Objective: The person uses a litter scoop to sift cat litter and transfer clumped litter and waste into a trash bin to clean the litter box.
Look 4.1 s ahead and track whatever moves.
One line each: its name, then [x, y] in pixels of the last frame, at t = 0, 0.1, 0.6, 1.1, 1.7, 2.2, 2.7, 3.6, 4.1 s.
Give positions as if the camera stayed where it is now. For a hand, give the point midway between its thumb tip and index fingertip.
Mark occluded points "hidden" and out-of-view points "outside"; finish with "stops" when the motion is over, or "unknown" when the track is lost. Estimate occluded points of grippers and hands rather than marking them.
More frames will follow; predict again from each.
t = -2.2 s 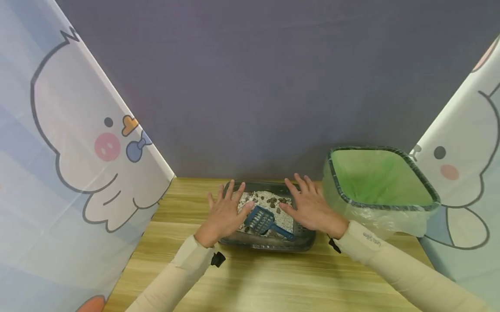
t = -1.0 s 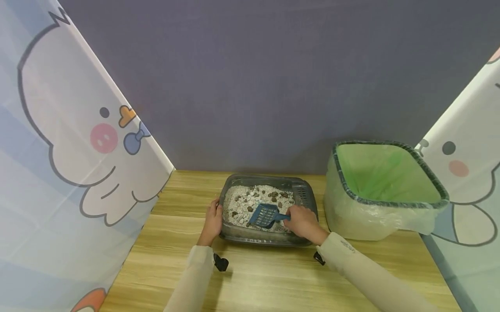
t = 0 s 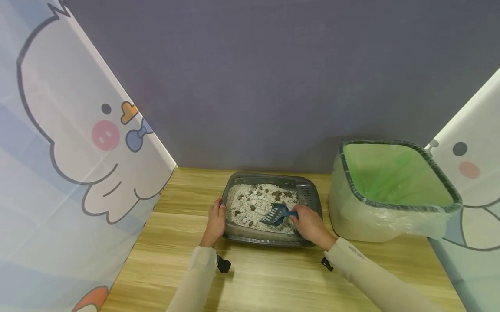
blue slotted litter scoop: [280, 214] [280, 213] [271, 208] [264, 204] [263, 193] [267, 189] [267, 190] [274, 191] [268, 199]
right hand: [291, 218] [291, 218] [281, 216] [275, 211] [281, 210] [286, 207] [286, 208] [294, 208] [289, 212]

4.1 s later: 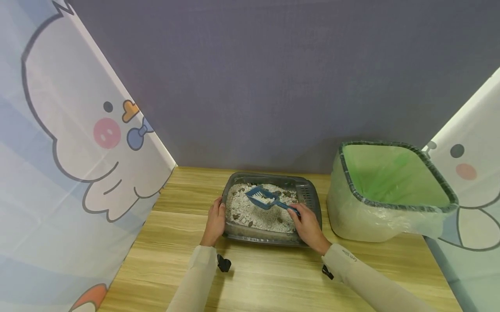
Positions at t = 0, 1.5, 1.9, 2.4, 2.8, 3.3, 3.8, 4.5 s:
blue slotted litter scoop: [268, 198] [275, 186] [271, 192] [274, 182] [293, 164] [377, 151] [402, 176] [411, 157]
right hand: [289, 211] [296, 205] [294, 204] [300, 196] [325, 182] [420, 175] [447, 188] [457, 177]

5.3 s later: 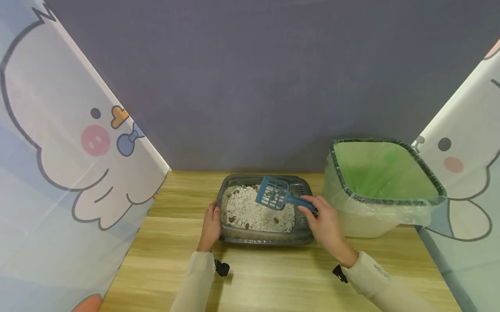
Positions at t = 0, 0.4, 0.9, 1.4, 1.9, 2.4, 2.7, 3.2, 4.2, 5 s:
blue slotted litter scoop: [279, 195] [281, 207] [282, 202] [275, 197] [267, 195] [260, 196] [253, 198] [251, 197] [259, 183] [261, 188]
right hand: [302, 206] [292, 213] [292, 205] [288, 201] [281, 199] [271, 202] [264, 207] [265, 206] [279, 202] [284, 204]

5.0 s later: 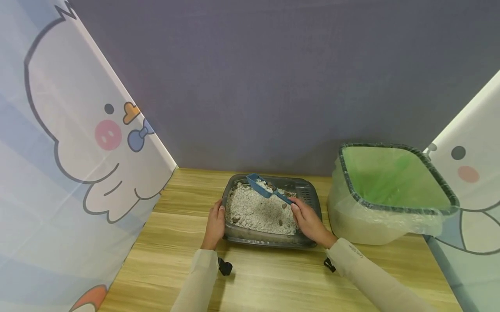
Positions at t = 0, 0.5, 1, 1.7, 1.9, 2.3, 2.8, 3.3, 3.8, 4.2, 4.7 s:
blue slotted litter scoop: [266, 189] [270, 189] [271, 197] [272, 200] [272, 200] [274, 196] [313, 167] [394, 152] [409, 166] [416, 161] [363, 157]
right hand: [290, 206] [291, 207] [294, 209] [297, 211] [298, 211] [301, 209] [354, 184] [444, 170] [456, 181] [470, 180] [409, 183]

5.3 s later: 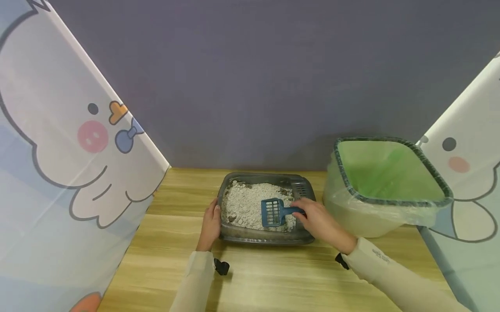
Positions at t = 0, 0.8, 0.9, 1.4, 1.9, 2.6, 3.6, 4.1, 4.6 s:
blue slotted litter scoop: [277, 212] [260, 222] [257, 222] [249, 219] [244, 215] [257, 195] [266, 186] [265, 188] [271, 185]
right hand: [291, 214] [272, 230] [269, 230] [262, 223] [259, 218] [279, 207] [290, 204] [290, 204] [294, 202]

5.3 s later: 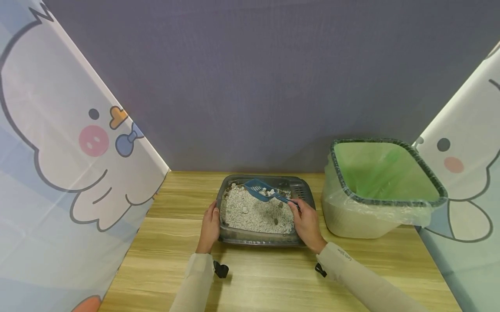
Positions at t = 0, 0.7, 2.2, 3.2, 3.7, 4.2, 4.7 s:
blue slotted litter scoop: [266, 192] [262, 182] [404, 164] [327, 168] [270, 213] [258, 213] [261, 201]
right hand: [290, 205] [291, 196] [439, 177] [372, 193] [288, 214] [271, 220] [274, 206]

